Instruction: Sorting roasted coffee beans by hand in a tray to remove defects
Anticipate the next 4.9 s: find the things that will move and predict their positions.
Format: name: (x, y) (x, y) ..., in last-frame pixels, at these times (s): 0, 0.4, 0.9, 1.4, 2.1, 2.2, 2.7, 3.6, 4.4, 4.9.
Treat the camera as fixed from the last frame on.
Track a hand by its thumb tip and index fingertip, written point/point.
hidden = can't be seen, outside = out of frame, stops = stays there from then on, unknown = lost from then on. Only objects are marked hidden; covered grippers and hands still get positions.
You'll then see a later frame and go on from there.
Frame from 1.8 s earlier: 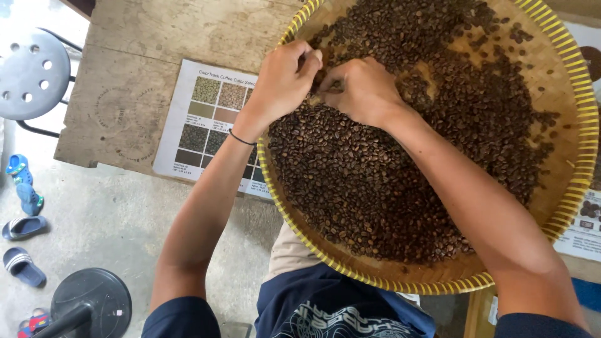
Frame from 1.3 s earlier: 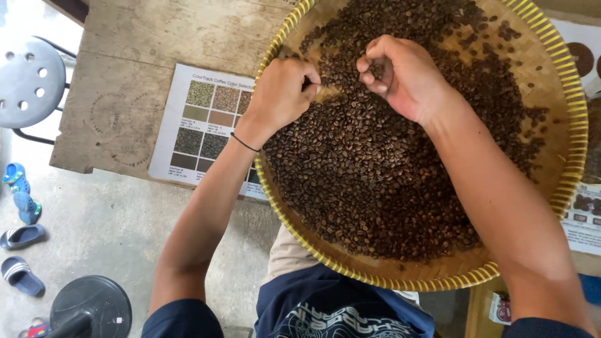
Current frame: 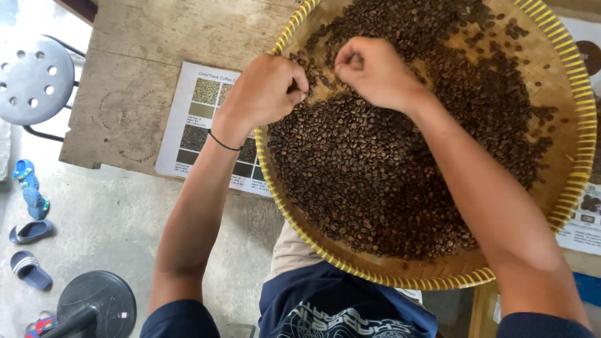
handful of defective coffee beans: hidden hidden (391, 87) (445, 76) (509, 100) (559, 113) hidden hidden hidden hidden
left hand: (303, 95)/(309, 96) (296, 87)/(305, 96) (394, 58)/(415, 64) (437, 42)/(476, 50) outside (575, 42)/(579, 23) (467, 74)/(468, 58) (401, 99)/(412, 104) (420, 118)/(421, 112) (417, 118)/(411, 113)
right hand: (341, 72)/(337, 74) (414, 47)/(417, 48) (480, 49)/(473, 42) (556, 45)/(555, 27) (517, 74)/(514, 81) (570, 65)/(570, 98) outside (428, 113)/(417, 104) (459, 84)/(462, 85) (447, 130)/(436, 127)

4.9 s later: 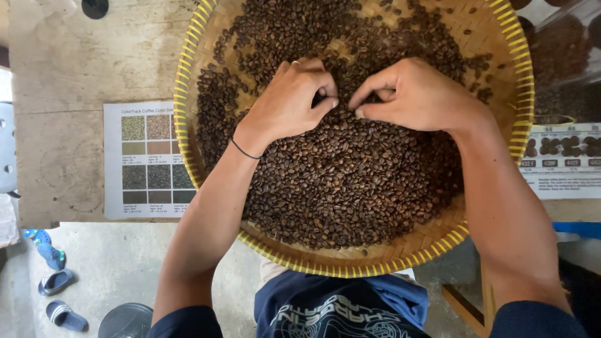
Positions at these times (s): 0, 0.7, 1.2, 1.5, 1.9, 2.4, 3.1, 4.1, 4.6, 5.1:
left hand: (337, 105)/(330, 101) (332, 61)/(327, 60) (319, 67)/(319, 63) (281, 72)/(284, 69) (257, 69)/(269, 66) (277, 80)/(281, 74) (285, 69)/(290, 71) outside outside (311, 35)/(326, 12)
right hand: (359, 115)/(350, 113) (362, 72)/(360, 76) (346, 70)/(371, 102) (336, 97)/(325, 92) (350, 81)/(348, 86) (367, 56)/(360, 60) (358, 59)/(353, 69) (389, 18)/(412, 57) (403, 2)/(410, 44) (388, 19)/(410, 53)

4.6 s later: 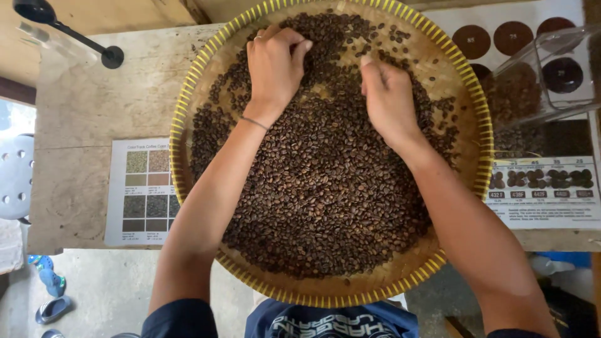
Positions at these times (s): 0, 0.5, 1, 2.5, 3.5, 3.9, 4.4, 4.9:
left hand: (308, 44)/(305, 44) (287, 89)/(299, 71) (312, 127)/(319, 122) (317, 114)/(317, 114) (320, 135)/(317, 134) (298, 139)/(299, 130) (262, 104)/(265, 95) (290, 143)/(292, 141)
right hand: (364, 62)/(371, 95) (351, 76)/(370, 104) (335, 128)/(330, 122) (344, 97)/(336, 98) (337, 126)/(339, 127) (330, 133)/(331, 132) (317, 126)/(323, 126) (330, 115)/(337, 116)

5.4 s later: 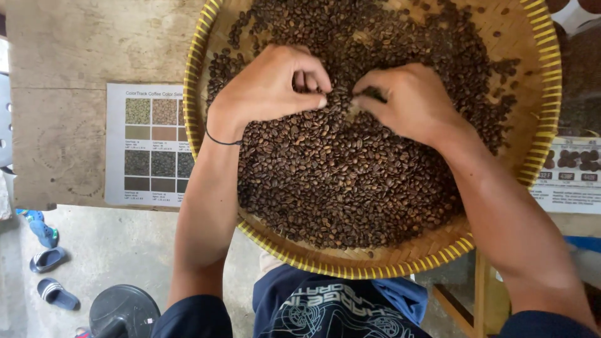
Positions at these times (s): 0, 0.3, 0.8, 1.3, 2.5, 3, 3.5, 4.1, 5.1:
left hand: (323, 103)/(329, 95) (314, 90)/(317, 91) (315, 80)/(313, 80) (317, 78)/(319, 76) (317, 78)/(330, 53) (303, 144)/(301, 135) (296, 138)/(294, 139) (318, 113)/(318, 110) (377, 95)/(373, 88)
right hand: (353, 101)/(351, 93) (344, 117)/(340, 112) (326, 136)/(319, 130) (327, 132)/(320, 129) (347, 99)/(344, 109) (334, 144)/(328, 150) (329, 154)/(332, 150) (345, 123)/(348, 124) (379, 63)/(358, 92)

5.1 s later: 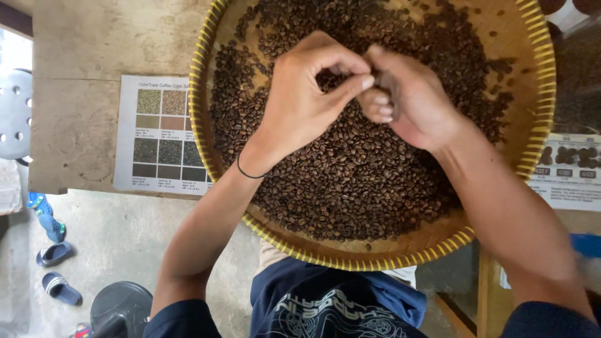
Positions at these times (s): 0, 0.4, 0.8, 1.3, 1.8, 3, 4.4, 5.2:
handful of defective coffee beans: (387, 92) (384, 93) (381, 94) (377, 96) (359, 108) (378, 89) hidden hidden
left hand: (370, 80)/(367, 73) (314, 98)/(322, 96) (315, 117)/(323, 115) (318, 120)/(317, 122) (341, 103)/(343, 98) (326, 94)/(325, 89) (390, 99)/(391, 52) (382, 96)/(384, 51)
right hand: (373, 51)/(354, 80) (337, 110)/(329, 105) (341, 105)/(330, 100) (360, 79)/(357, 83) (343, 82)/(335, 102) (359, 63)/(358, 66) (533, 37)/(545, 100) outside

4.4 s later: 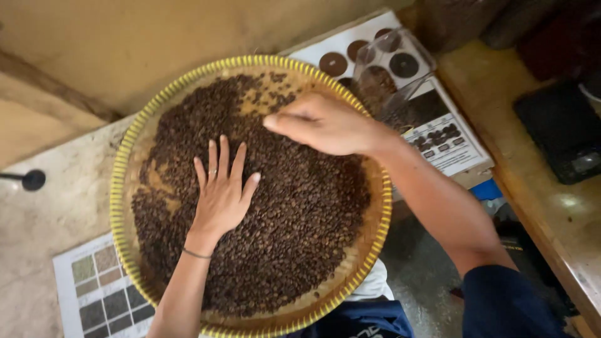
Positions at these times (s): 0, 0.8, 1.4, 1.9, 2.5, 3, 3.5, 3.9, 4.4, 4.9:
left hand: (259, 175)/(244, 145) (254, 174)/(241, 145) (250, 176)/(239, 148) (241, 180)/(232, 153) (203, 173)/(186, 153) (193, 170)/(183, 150) (201, 171)/(191, 148) (203, 180)/(198, 153) (196, 179)/(203, 167) (204, 196)/(210, 189)
right hand: (275, 126)/(309, 150) (392, 51)/(364, 45) (334, 95)/(324, 94) (372, 74)/(361, 76) (225, 190)/(236, 149) (223, 233)/(197, 219) (235, 130)/(223, 113) (231, 158)/(213, 146) (255, 153)/(246, 144) (244, 191)/(236, 184)

